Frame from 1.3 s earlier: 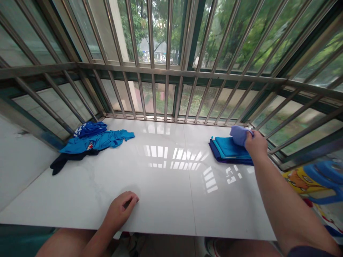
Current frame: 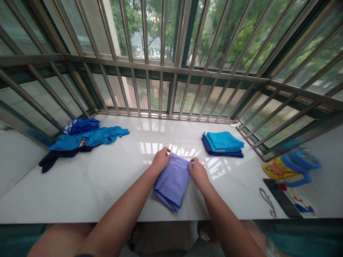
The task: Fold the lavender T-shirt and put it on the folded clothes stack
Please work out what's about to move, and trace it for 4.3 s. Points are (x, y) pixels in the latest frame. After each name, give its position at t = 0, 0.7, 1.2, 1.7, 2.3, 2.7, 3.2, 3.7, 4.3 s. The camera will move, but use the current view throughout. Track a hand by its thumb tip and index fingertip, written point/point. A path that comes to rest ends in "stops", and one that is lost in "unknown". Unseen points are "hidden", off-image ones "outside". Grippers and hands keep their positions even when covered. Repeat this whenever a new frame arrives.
lavender T-shirt: (173, 181) (172, 183) (172, 180) (174, 176) (176, 180) (174, 179) (235, 146) (234, 140) (231, 140)
left hand: (169, 156)/(170, 152) (170, 170)/(167, 164) (160, 174)/(157, 169) (163, 176)/(159, 177) (159, 183)/(161, 182) (180, 207)/(181, 205) (170, 211)/(177, 203) (170, 210)/(175, 208) (172, 211)/(174, 209)
right hand: (189, 164)/(191, 162) (176, 156)/(170, 155) (177, 159)/(183, 156) (171, 206)/(170, 196) (182, 182)/(184, 183) (186, 168)/(187, 165) (245, 137)/(243, 136) (222, 138)/(222, 136) (207, 146)/(211, 138)

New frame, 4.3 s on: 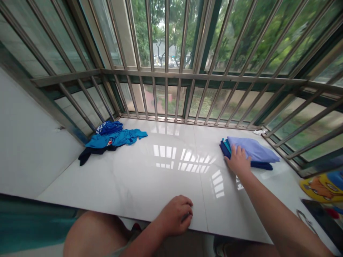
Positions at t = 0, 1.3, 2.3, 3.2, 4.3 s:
bright blue printed T-shirt: (116, 138) (119, 137) (164, 218) (172, 194) (178, 207)
left hand: (189, 219)/(192, 218) (119, 141)/(114, 137) (134, 218)/(129, 217) (154, 146)/(156, 142) (167, 177)/(171, 169)
right hand: (226, 154)/(232, 145) (225, 178)/(223, 167) (200, 212)/(194, 207) (213, 185)/(212, 187) (187, 194)/(184, 186)

